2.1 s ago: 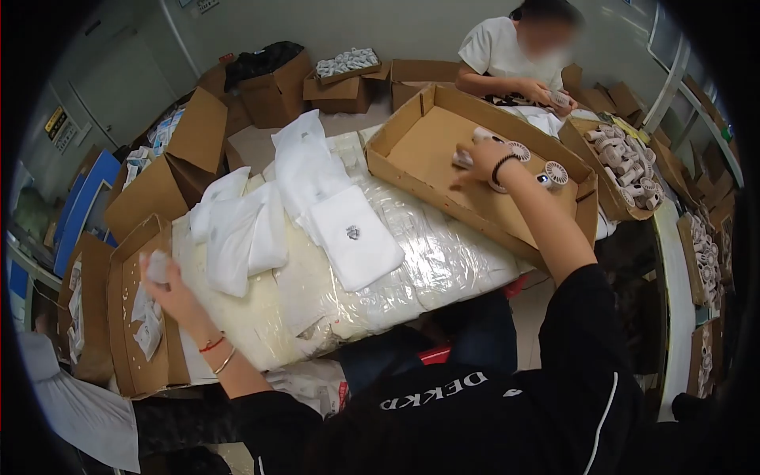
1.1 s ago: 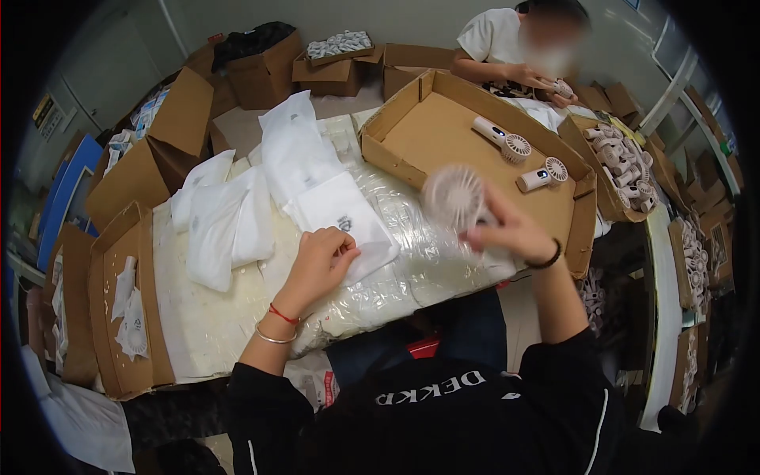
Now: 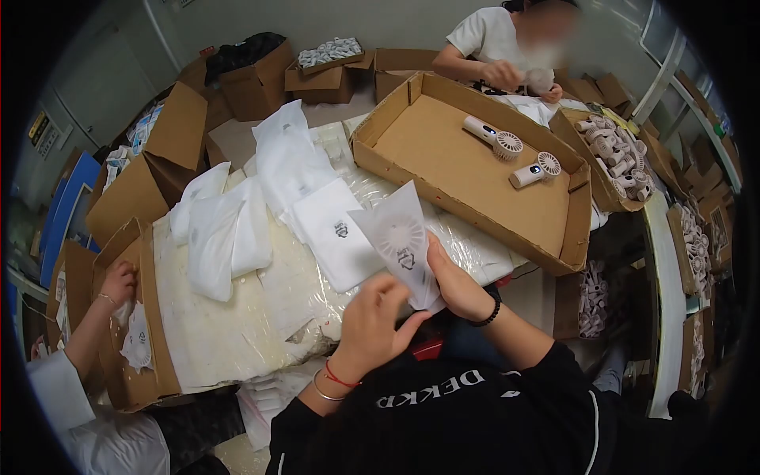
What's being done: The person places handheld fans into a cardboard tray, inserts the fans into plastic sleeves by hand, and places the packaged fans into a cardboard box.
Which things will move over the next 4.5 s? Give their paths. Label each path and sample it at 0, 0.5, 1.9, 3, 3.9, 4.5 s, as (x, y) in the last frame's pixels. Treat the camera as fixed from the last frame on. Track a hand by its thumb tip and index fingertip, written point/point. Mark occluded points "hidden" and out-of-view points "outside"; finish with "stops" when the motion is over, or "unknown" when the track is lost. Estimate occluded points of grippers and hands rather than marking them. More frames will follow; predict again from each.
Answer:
pale pink handheld fan: (405, 251) (250, 273) (130, 360) (130, 360) hidden hidden
pale pink handheld fan: (536, 170) (536, 170) (427, 313) (374, 273) (108, 304) (108, 304)
pale pink handheld fan: hidden (450, 149) (450, 149) (450, 149) (459, 132) (395, 316)
translucent plastic sleeve: (398, 241) (247, 267) (130, 360) (130, 360) hidden hidden
translucent plastic sleeve: (340, 233) (340, 233) (356, 240) (366, 263) (108, 304) (108, 304)
translucent plastic sleeve: hidden hidden hidden (329, 215) (345, 233) (382, 255)
left hand: (419, 317)/(418, 296) (288, 303)/(271, 290) (365, 271)/(361, 268) (418, 318)/(408, 278) (351, 274)/(344, 262) (369, 285)/(364, 279)
right hand: (427, 244)/(405, 226) (496, 207)/(483, 191) (451, 308)/(415, 258) (407, 279)/(391, 272) (472, 162)/(470, 139) (418, 313)/(373, 301)

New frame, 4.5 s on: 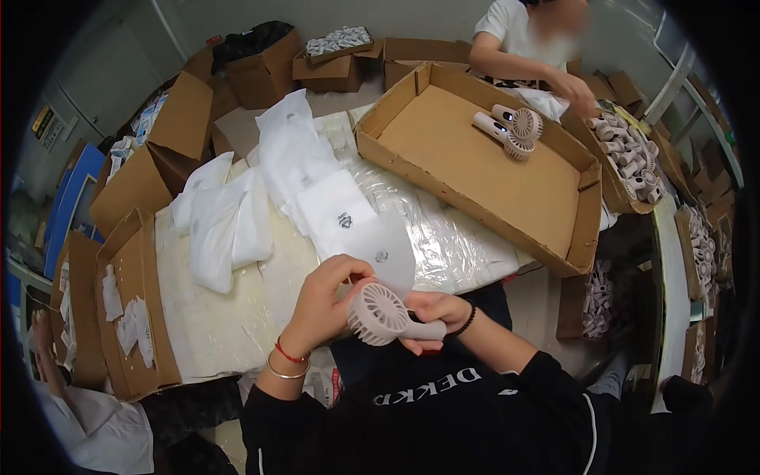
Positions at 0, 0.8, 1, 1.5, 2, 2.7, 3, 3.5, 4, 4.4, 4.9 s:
pale pink handheld fan: (505, 137) (505, 137) (505, 137) (498, 131) (497, 150) (452, 263) (406, 318) (401, 288) (395, 261) (134, 275) (126, 311)
pale pink handheld fan: (391, 317) (373, 279) (394, 245) (132, 262) (116, 294) (116, 294) (116, 294) (116, 294) hidden hidden hidden
pale pink handheld fan: (519, 121) (519, 121) (519, 121) (519, 121) (519, 121) (519, 121) (519, 121) (519, 121) (519, 121) (519, 121) (534, 161)
pale pink handheld fan: hidden hidden hidden hidden hidden hidden hidden hidden hidden (475, 128) (452, 137)
translucent plastic sleeve: (380, 253) (343, 271) (389, 237) (130, 261) (116, 294) (116, 294) (116, 294) (116, 294) hidden hidden hidden
translucent plastic sleeve: (338, 215) (338, 215) (338, 215) (338, 215) (340, 230) (342, 226) (372, 248) (364, 261) (391, 255) (132, 274) (126, 311)
left hand: (368, 281)/(363, 275) (396, 299)/(395, 290) (417, 313)/(407, 300) (158, 259)/(146, 249) (341, 280)/(339, 265) (353, 252)/(347, 250) (377, 279)/(374, 273) (384, 299)/(386, 291) (421, 323)/(409, 296) (176, 267)/(151, 255) (320, 273)/(316, 253)
right hand: (418, 312)/(372, 297) (411, 278)/(398, 250) (425, 236)/(391, 239) (490, 135)/(493, 116) (477, 152)/(480, 124) (467, 284)/(470, 254) (437, 320)/(392, 291) (428, 281)/(398, 267) (418, 274)/(395, 269) (485, 153)/(483, 136) (518, 159)/(524, 141)

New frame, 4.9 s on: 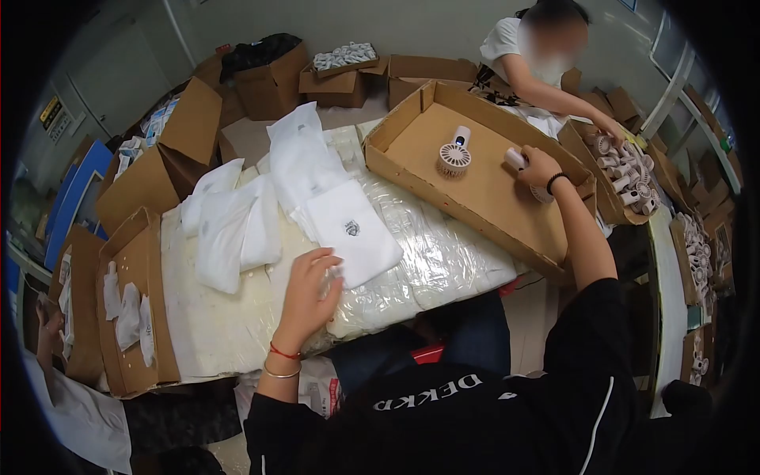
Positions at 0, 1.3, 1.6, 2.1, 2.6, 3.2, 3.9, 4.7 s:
pale pink handheld fan: (531, 175) (410, 305) (418, 273) (367, 256) (138, 287) stops
pale pink handheld fan: (456, 152) (456, 152) (456, 152) (456, 152) (458, 155) (487, 167) (401, 307) (419, 305)
translucent plastic sleeve: (353, 232) (390, 266) (410, 258) (361, 245) (138, 287) stops
translucent plastic sleeve: hidden (350, 230) (350, 230) (350, 230) (350, 230) (352, 231) (378, 257) (389, 268)
left hand: (328, 277)/(326, 257) (371, 290)/(371, 282) (411, 304)/(418, 295) (392, 301)/(381, 275) (177, 269)/(170, 260) (368, 275)/(361, 262) (366, 284)/(367, 276) (379, 296)/(378, 287)
right hand: (517, 173)/(522, 157) (428, 307)/(389, 291) (436, 268)/(407, 270) (416, 261)/(394, 252) (471, 153)/(453, 136) (479, 197)/(472, 168) (421, 294)/(382, 288) (433, 287)/(400, 287)

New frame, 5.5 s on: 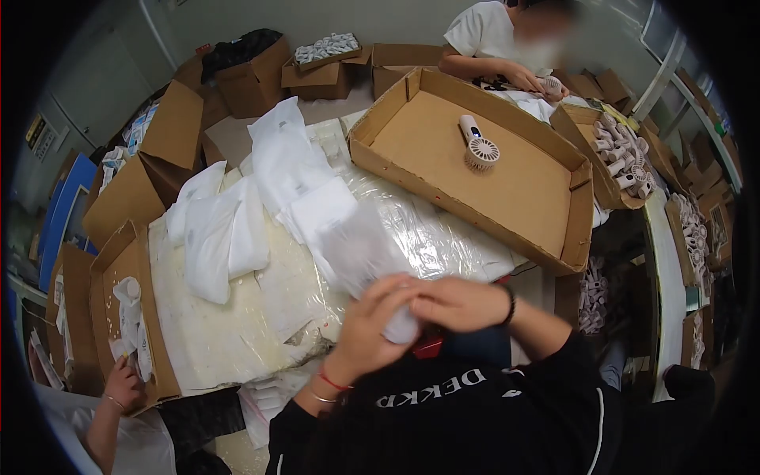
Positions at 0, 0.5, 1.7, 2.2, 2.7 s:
pale pink handheld fan: (372, 274) (133, 310) stops
pale pink handheld fan: (477, 144) (475, 147) (420, 339) (429, 301) (419, 262)
translucent plastic sleeve: (366, 264) (133, 310) stops
translucent plastic sleeve: (362, 252) (362, 252) (391, 276) (402, 282) (411, 258)
left hand: (407, 316)/(401, 282) (159, 273)/(136, 263) (395, 303)/(392, 298) (397, 310)/(399, 304) (434, 326)/(433, 310)
right hand: (419, 286)/(400, 271) (496, 150)/(478, 127) (442, 336)/(400, 309) (444, 294)/(410, 286) (443, 262)/(417, 254)

